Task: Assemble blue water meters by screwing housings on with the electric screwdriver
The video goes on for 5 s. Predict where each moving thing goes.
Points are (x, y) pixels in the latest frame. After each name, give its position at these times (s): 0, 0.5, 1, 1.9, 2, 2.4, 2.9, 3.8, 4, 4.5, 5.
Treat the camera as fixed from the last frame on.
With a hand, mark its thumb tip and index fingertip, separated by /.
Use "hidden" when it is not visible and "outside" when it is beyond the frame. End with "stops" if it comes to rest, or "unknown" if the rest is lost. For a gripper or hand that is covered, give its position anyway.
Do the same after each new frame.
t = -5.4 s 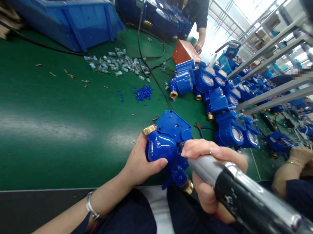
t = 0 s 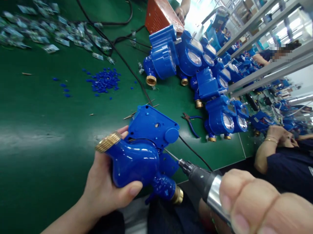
blue water meter: hidden hidden (144, 149) (145, 154) (145, 155) (147, 152) (149, 150) (148, 179) (145, 185) (139, 172) (144, 167)
silver and black electric screwdriver: hidden (305, 214) (189, 110) (182, 121) stops

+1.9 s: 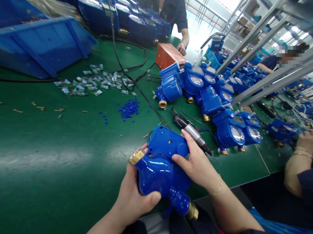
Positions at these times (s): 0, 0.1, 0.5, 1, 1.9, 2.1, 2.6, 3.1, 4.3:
blue water meter: (164, 166) (164, 166) (166, 163) (167, 162) (168, 187) (166, 191) (161, 181) (164, 177) (159, 181)
left hand: (158, 192)/(145, 149) (159, 196)/(146, 150) (130, 209)/(138, 153) (158, 157)/(158, 142) (159, 177)/(140, 146) (157, 183)/(132, 154) (153, 182)/(118, 166) (165, 189)/(134, 156) (150, 165)/(144, 139)
right hand: (174, 157)/(183, 132) (175, 154)/(182, 134) (178, 156)/(184, 136) (175, 212)/(192, 163) (208, 214)/(190, 202) (206, 211)/(191, 203) (196, 181)/(196, 160) (191, 167)/(195, 149) (152, 193)/(169, 143)

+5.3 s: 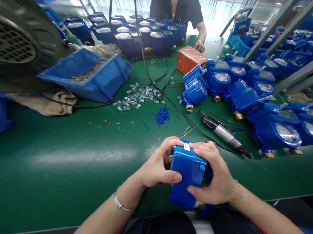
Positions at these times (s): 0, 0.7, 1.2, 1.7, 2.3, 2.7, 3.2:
blue water meter: (190, 174) (190, 172) (189, 181) (189, 203) (186, 209) (187, 212) (187, 209)
left hand: (182, 184)/(183, 147) (181, 184)/(181, 147) (179, 193)/(170, 145) outside/(177, 169) outside/(174, 183) outside/(173, 188) outside/(174, 185)
right hand: (189, 188)/(194, 152) (190, 190)/(195, 154) (190, 219)/(192, 201) (194, 226)/(188, 214) outside outside (195, 231)/(193, 233)

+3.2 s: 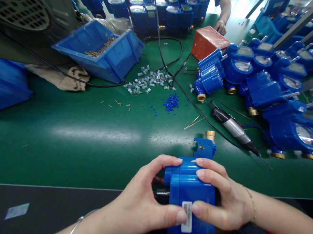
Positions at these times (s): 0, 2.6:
blue water meter: (191, 189) (189, 163)
left hand: (189, 223)/(179, 166) (176, 152)/(168, 130)
right hand: (195, 208)/(195, 209) (222, 153)/(227, 171)

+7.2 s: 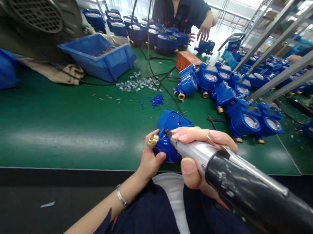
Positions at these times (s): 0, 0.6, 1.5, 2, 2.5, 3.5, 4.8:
silver and black electric screwdriver: (213, 164) (183, 167) (174, 155) (180, 150) (183, 151) (185, 153) (178, 156)
left hand: (163, 155)/(160, 132) (165, 159)/(159, 134) (165, 161)/(159, 134) (166, 162)/(159, 134) (165, 161)/(158, 133) stops
right hand: (177, 163)/(209, 135) (171, 164)/(188, 145) (168, 158)/(172, 140) (170, 152)/(196, 137) (172, 155)/(197, 138) (175, 158)/(198, 145) (171, 161)/(179, 140)

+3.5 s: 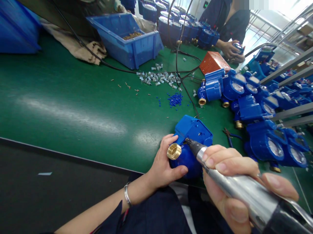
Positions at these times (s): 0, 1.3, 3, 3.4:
blue water meter: (190, 146) (189, 145) hidden (181, 137)
silver and black electric screwdriver: (249, 195) (252, 204) hidden (239, 175)
right hand: (233, 196)/(271, 189) (225, 197)/(267, 188) unknown

